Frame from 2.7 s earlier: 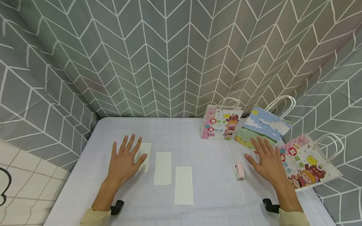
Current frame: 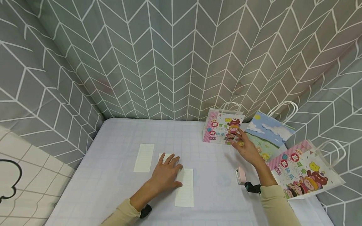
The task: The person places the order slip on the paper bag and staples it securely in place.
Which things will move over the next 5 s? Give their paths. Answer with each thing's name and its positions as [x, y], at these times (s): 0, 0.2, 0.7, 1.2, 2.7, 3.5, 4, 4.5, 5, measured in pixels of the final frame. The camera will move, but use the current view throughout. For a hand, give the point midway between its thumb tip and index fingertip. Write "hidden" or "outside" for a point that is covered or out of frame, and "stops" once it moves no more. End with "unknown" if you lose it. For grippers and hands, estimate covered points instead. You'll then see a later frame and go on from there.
small pink cartoon paper bag: [223, 127] [222, 128] [221, 129] [221, 130] [207, 137] [197, 142] [195, 145] [193, 149] [193, 150]
white lined order slip: [184, 187] [184, 187] [184, 187] [184, 188] [188, 180] [192, 156] [193, 150] [195, 146] [194, 147]
left hand: [180, 178] [180, 178] [181, 179] [182, 179] [185, 168] [188, 151] [189, 144] [189, 139] [188, 138]
right hand: [235, 134] [235, 134] [237, 134] [236, 133] [222, 137] [213, 140] [209, 143] [207, 146] [208, 147]

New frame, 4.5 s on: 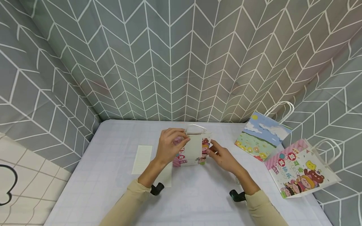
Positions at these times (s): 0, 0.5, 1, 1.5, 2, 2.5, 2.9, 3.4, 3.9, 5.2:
right hand: [206, 146] [206, 148] [202, 139] [199, 140] [199, 140] [199, 140] [202, 140] [223, 148] [238, 164] [233, 174]

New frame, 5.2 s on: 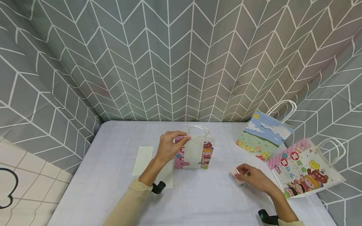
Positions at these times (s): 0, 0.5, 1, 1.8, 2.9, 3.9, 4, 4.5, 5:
small pink stapler: [238, 176] [237, 176] [239, 166] [230, 153] [224, 133] [206, 128] [204, 129] [200, 132] [198, 133]
right hand: [235, 175] [235, 173] [232, 165] [229, 153] [225, 131] [205, 126] [203, 127] [197, 130] [194, 131]

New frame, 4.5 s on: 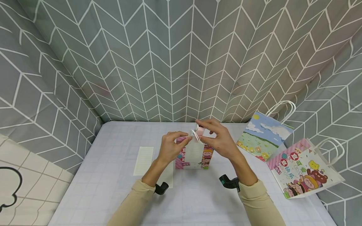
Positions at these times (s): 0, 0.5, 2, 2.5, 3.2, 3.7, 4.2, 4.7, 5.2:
right hand: [197, 130] [194, 131] [192, 134] [193, 135] [195, 137] [196, 139] stops

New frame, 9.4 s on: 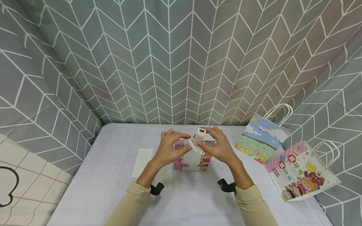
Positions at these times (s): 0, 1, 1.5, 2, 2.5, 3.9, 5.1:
small pink cartoon paper bag: [193, 155] [193, 154] [193, 154] [193, 154] [193, 154] [190, 144] [177, 133]
white lined order slip: [192, 153] [193, 152] [193, 151] [193, 151] [193, 151] [189, 141] [177, 130]
small pink stapler: [200, 136] [210, 131] [220, 134] [229, 141] [225, 153] [232, 172] [234, 174]
left hand: [190, 144] [181, 143] [177, 143] [176, 146] [175, 148] [173, 142] [162, 131]
right hand: [198, 138] [210, 132] [221, 133] [230, 141] [223, 153] [231, 171] [236, 174]

